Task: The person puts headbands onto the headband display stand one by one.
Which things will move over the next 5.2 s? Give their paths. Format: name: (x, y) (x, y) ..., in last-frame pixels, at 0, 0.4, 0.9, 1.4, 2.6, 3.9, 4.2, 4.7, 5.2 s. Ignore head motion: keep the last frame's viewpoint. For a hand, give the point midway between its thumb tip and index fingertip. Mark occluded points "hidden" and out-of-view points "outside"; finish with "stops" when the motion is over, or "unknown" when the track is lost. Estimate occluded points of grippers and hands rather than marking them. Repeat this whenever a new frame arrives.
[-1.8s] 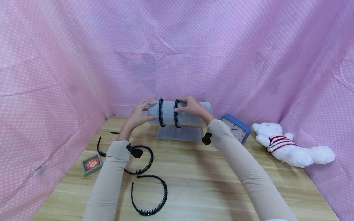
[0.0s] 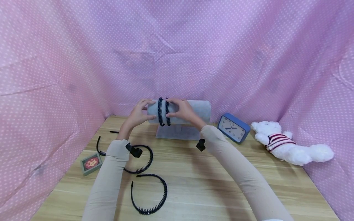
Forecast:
black toothed headband: (149, 194) (149, 194) (149, 194) (149, 194) (149, 194) (160, 183) (161, 183) (162, 183) (164, 179)
right hand: (164, 107) (163, 108) (164, 108) (164, 119) (163, 188) (173, 185) (174, 185) stops

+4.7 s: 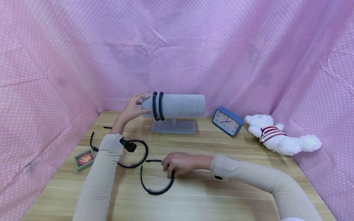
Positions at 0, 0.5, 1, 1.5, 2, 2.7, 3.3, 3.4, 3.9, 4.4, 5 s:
black toothed headband: (158, 177) (159, 173) (164, 165) (169, 156) (173, 147) (186, 138) (196, 131) (199, 130) (211, 129) (219, 123) (217, 118)
right hand: (170, 180) (171, 177) (172, 168) (174, 157) (179, 146) (190, 135) (203, 127) (205, 126) (218, 124) (225, 121) (223, 116)

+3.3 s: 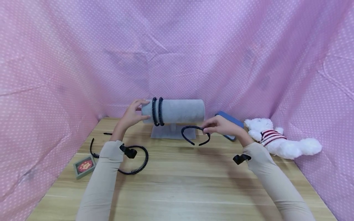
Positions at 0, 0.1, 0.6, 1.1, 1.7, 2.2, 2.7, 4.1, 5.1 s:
black toothed headband: (196, 135) (198, 134) (210, 133) (218, 127) (216, 122) (212, 115) (209, 111) (204, 111) (203, 110)
right hand: (202, 131) (205, 130) (217, 128) (224, 125) (222, 120) (217, 113) (212, 110) (204, 104) (202, 103)

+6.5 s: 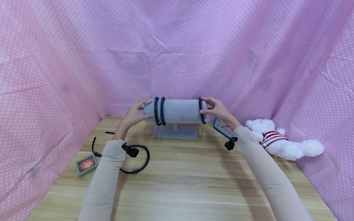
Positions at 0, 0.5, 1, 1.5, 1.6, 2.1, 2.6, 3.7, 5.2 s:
black toothed headband: (201, 110) (201, 111) (203, 111) (201, 111) (200, 111) (194, 111) (188, 111) (178, 112) (170, 111)
right hand: (201, 105) (199, 104) (200, 106) (198, 106) (197, 106) (191, 107) (185, 107) (174, 106) (167, 103)

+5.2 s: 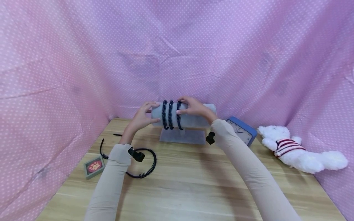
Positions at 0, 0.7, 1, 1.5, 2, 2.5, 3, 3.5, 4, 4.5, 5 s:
right hand: (175, 106) (173, 109) (173, 111) (173, 112) (172, 112) (173, 113) (173, 112) (173, 120) (169, 136) (159, 155) (154, 165)

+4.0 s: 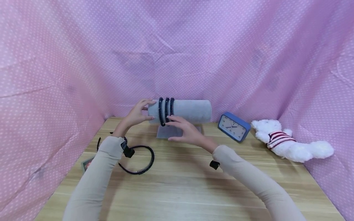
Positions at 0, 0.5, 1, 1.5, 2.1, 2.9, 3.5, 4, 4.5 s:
black toothed headband: (138, 160) (138, 160) (138, 160) (137, 160) (144, 161) (161, 166) (166, 161) (171, 153) (177, 148)
right hand: (166, 132) (156, 151) (151, 161) (150, 161) (156, 166) (170, 176) (174, 170) (177, 158) (184, 150)

